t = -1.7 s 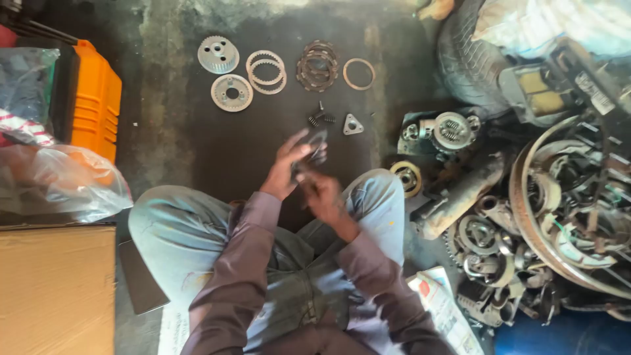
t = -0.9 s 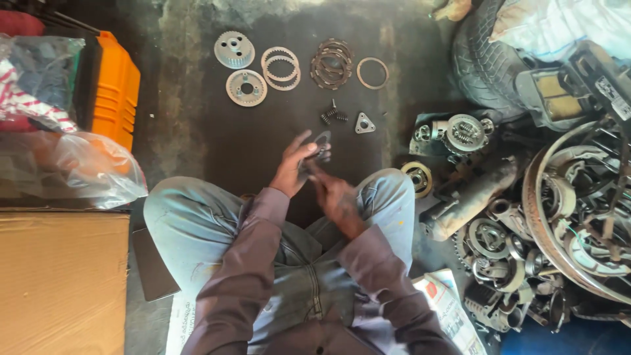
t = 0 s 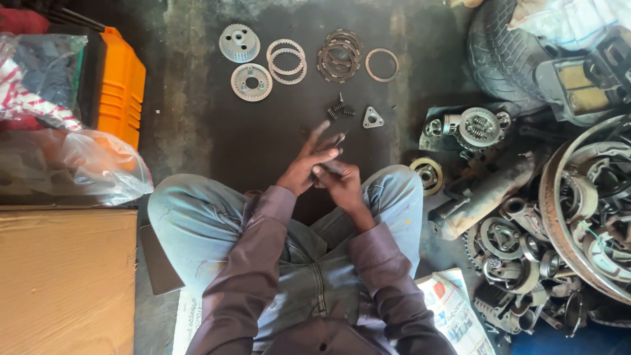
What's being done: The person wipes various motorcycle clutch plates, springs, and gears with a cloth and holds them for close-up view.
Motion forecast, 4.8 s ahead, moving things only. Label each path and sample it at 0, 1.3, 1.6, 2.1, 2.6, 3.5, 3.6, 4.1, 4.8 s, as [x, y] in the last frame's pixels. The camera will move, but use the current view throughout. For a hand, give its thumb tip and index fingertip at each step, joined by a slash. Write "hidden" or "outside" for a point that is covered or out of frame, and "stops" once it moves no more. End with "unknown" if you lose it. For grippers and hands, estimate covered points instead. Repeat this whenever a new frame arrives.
small dark folded abrasive cloth: [328, 170] [331, 159] [336, 152] [343, 151] [326, 156] [316, 166] [312, 169] [319, 163] hidden
left hand: [332, 153]/[328, 123] [321, 145]/[332, 138] [321, 146]/[329, 129] [321, 146]/[327, 129] [319, 143]/[325, 134] [318, 147]/[326, 137] [310, 142]/[328, 136] [323, 144]/[325, 137] [322, 147]/[324, 131]
right hand: [317, 170]/[314, 163] [324, 164]/[326, 148] [330, 161]/[330, 141] [337, 161]/[334, 139] [328, 167]/[323, 162] [314, 173]/[310, 174] [312, 176]/[312, 164] [319, 172]/[318, 165] [323, 170]/[322, 159]

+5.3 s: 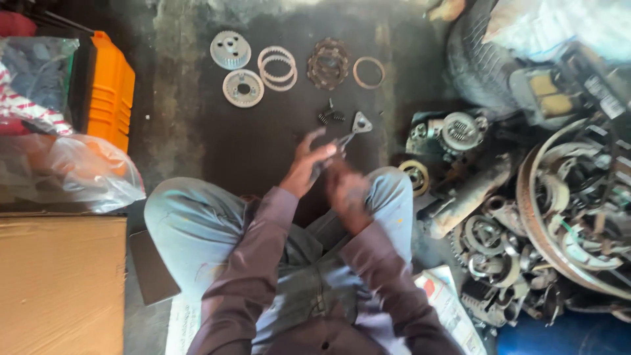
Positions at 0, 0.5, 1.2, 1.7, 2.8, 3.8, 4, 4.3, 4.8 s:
toothed steel clutch plate: [334, 151] [330, 150] [325, 153] [325, 153] [327, 144] [327, 146] [324, 143] [324, 142] [320, 146]
small dark folded abrasive cloth: hidden [333, 154] [318, 164] [318, 166] [317, 161] [315, 169] [332, 154] [311, 161] [311, 162]
left hand: [328, 151]/[325, 133] [320, 150]/[323, 132] [319, 151]/[320, 138] [317, 145]/[327, 137] [318, 140]/[324, 132] [320, 142]/[320, 132] [314, 138]/[320, 130] stops
right hand: [327, 168]/[327, 167] [327, 167]/[327, 161] [315, 171]/[308, 177] [322, 172]/[316, 172] [315, 170]/[308, 164] [321, 155]/[314, 167] [315, 171]/[315, 160] [320, 157]/[308, 162] [315, 170]/[307, 162]

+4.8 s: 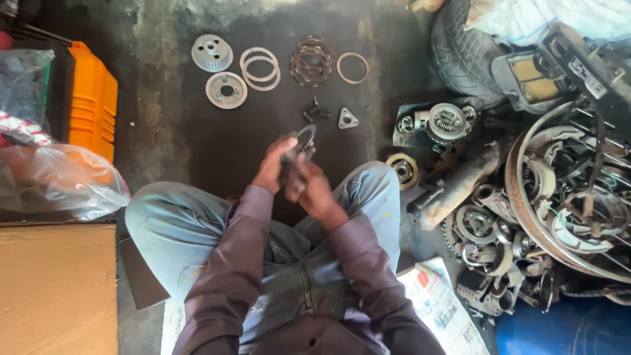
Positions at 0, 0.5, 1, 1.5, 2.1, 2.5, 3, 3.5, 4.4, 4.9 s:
small dark folded abrasive cloth: [289, 161] [286, 163] [289, 164] [285, 162] [303, 165] [301, 153] [311, 155] [312, 142] [291, 162] [293, 165]
left hand: [290, 142]/[297, 136] [287, 142]/[297, 140] [293, 142]/[297, 131] [289, 141]/[293, 130] [304, 148]/[303, 124] [290, 131]/[309, 136] [294, 138]/[299, 131] [297, 138]/[301, 129] [291, 143]/[306, 124] [293, 146]/[303, 125]
right hand: [293, 169]/[286, 161] [290, 168]/[283, 160] [301, 158]/[293, 165] [295, 160]/[284, 167] [291, 169]/[292, 159] [303, 172]/[292, 151] [304, 160]/[308, 141] [307, 150]/[308, 131] [293, 171]/[287, 157] [295, 166]/[284, 163]

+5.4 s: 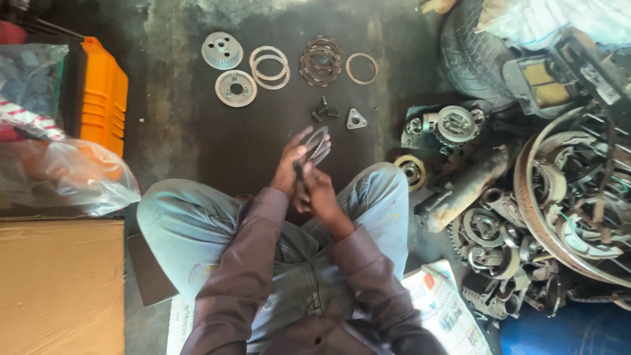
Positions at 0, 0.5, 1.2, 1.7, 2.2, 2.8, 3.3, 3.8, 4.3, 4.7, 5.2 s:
small dark folded abrasive cloth: [300, 169] [325, 162] [314, 163] [316, 156] [312, 159] [306, 160] [306, 159] [311, 161] [303, 163] [311, 163] [312, 166]
left hand: [301, 147]/[312, 127] [311, 149]/[310, 126] [301, 136]/[321, 146] [296, 139]/[316, 133] [291, 142]/[308, 129] [287, 145]/[300, 126] [289, 141]/[306, 119] [301, 145]/[309, 122] [293, 144]/[302, 126] stops
right hand: [306, 165]/[296, 176] [314, 161]/[307, 162] [314, 179]/[306, 161] [317, 165]/[317, 142] [318, 175]/[307, 154] [302, 177]/[301, 154] [313, 172]/[306, 148] [315, 175]/[308, 152] [306, 177]/[304, 155] [314, 179]/[308, 157] [306, 177]/[307, 155]

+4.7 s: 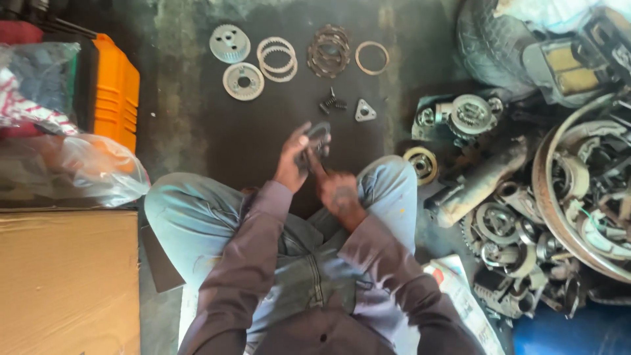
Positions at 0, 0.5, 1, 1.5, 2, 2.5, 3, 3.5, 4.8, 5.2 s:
small dark folded abrasive cloth: [314, 158] [315, 160] [307, 156] [301, 163] [318, 159] [317, 167] [317, 157] [317, 150] [301, 153] [300, 158]
left hand: [302, 138]/[310, 122] [298, 137]/[306, 120] [304, 137]/[311, 122] [305, 138]/[309, 123] [288, 137]/[304, 118] [304, 142]/[318, 124] [303, 135]/[321, 134] [307, 136]/[315, 124] [295, 132]/[307, 115] [301, 136]/[310, 115]
right hand: [318, 173]/[312, 151] [309, 171]/[310, 149] [307, 171]/[307, 157] [306, 167]/[301, 175] [316, 166]/[313, 149] [310, 173]/[308, 156] [322, 171]/[310, 151] [315, 163]/[315, 141] [308, 166]/[307, 147] [313, 156]/[298, 162]

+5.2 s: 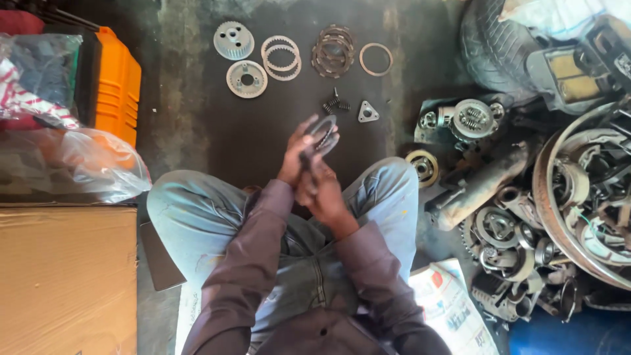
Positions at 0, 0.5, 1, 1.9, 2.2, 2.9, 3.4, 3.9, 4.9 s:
toothed steel clutch plate: [318, 138] [322, 140] [321, 147] [316, 139] [313, 150] [297, 130] [287, 131] [293, 131] [310, 132]
small dark folded abrasive cloth: [306, 160] [307, 160] [320, 157] [309, 160] [320, 155] [344, 145] [346, 138] [344, 129] [309, 144]
left hand: [308, 138]/[317, 117] [309, 139]/[319, 120] [306, 148]/[322, 127] [303, 137]/[319, 122] [303, 146]/[311, 131] [270, 118]/[303, 105] [252, 108]/[304, 100] [269, 112]/[300, 104] [284, 116]/[310, 106]
right hand: [318, 158]/[303, 164] [315, 165]/[303, 161] [319, 173]/[320, 156] [312, 161]/[314, 169] [336, 139]/[328, 148] [353, 144]/[341, 138] [337, 140]/[339, 130] [338, 129]/[339, 124] [291, 143]/[299, 136]

